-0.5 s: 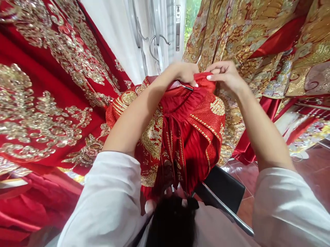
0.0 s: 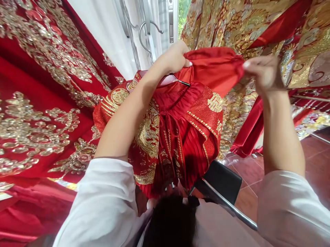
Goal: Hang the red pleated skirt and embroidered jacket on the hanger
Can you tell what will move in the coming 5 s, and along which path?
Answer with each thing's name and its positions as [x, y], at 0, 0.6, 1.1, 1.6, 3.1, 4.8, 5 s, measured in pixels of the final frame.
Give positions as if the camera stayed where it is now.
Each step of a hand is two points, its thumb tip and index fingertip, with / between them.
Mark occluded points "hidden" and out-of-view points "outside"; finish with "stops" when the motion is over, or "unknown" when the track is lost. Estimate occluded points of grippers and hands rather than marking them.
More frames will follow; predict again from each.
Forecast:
red jacket with gold embroidery: [147, 120] [151, 117] [150, 115] [158, 128] [163, 130] [164, 129] [163, 122]
left hand: [191, 66]/[186, 66] [193, 60]/[193, 60] [200, 112]/[213, 96] [172, 123]/[179, 119] [128, 97]/[124, 105] unknown

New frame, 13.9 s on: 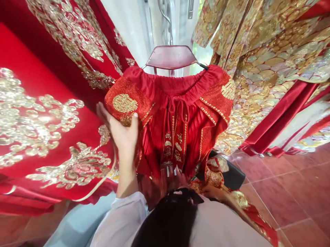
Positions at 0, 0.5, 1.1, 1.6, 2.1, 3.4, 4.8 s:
red pleated skirt: [174, 117] [174, 117] [175, 122] [175, 126] [178, 129] [179, 124] [179, 130]

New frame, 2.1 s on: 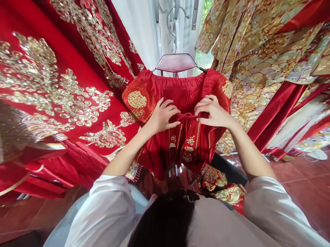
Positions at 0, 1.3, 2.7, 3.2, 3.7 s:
red pleated skirt: [179, 123] [180, 119] [180, 123] [180, 131] [179, 149]
left hand: [178, 121]/[180, 114] [171, 124]/[174, 126] [123, 80]/[127, 90] [126, 103]/[123, 102] [149, 137]/[146, 139]
right hand: [194, 119]/[196, 120] [179, 138]/[177, 138] unknown

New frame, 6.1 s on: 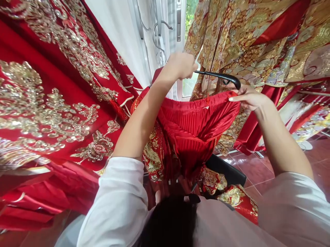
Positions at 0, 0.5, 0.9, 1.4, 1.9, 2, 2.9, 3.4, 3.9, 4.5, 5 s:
red pleated skirt: [191, 134] [192, 119] [168, 130] [169, 129] [170, 129] [171, 130] [171, 132] [170, 129] [170, 128] [170, 129] [169, 125]
clothes hanger with metal hook: [165, 74] [162, 75] [155, 75] [161, 76] stops
left hand: [193, 68]/[189, 80] [190, 67]/[186, 70] [196, 68]/[194, 73] [127, 103]/[124, 95] [120, 98]/[134, 109] [125, 97]/[133, 105] [135, 86]/[132, 99] [136, 79]/[128, 89] [134, 86]/[135, 98] [137, 100]/[133, 97] [165, 142]/[165, 146]
right hand: [225, 98]/[224, 90] [221, 50]/[206, 52] [177, 119]/[174, 121] [174, 77]/[176, 80] [173, 78]/[171, 78] [183, 77]/[178, 74] [197, 81]/[196, 88] [190, 80]/[198, 90] [187, 79]/[189, 87] [200, 90]/[198, 85] [177, 138]/[184, 142]

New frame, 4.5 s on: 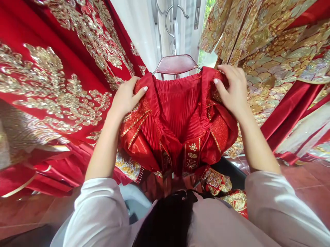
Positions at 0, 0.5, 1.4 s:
left hand: [147, 90]/[143, 87] [171, 136]/[170, 139] [179, 144]/[176, 141]
right hand: [214, 82]/[213, 77] [184, 133]/[191, 138] [189, 138]/[193, 141]

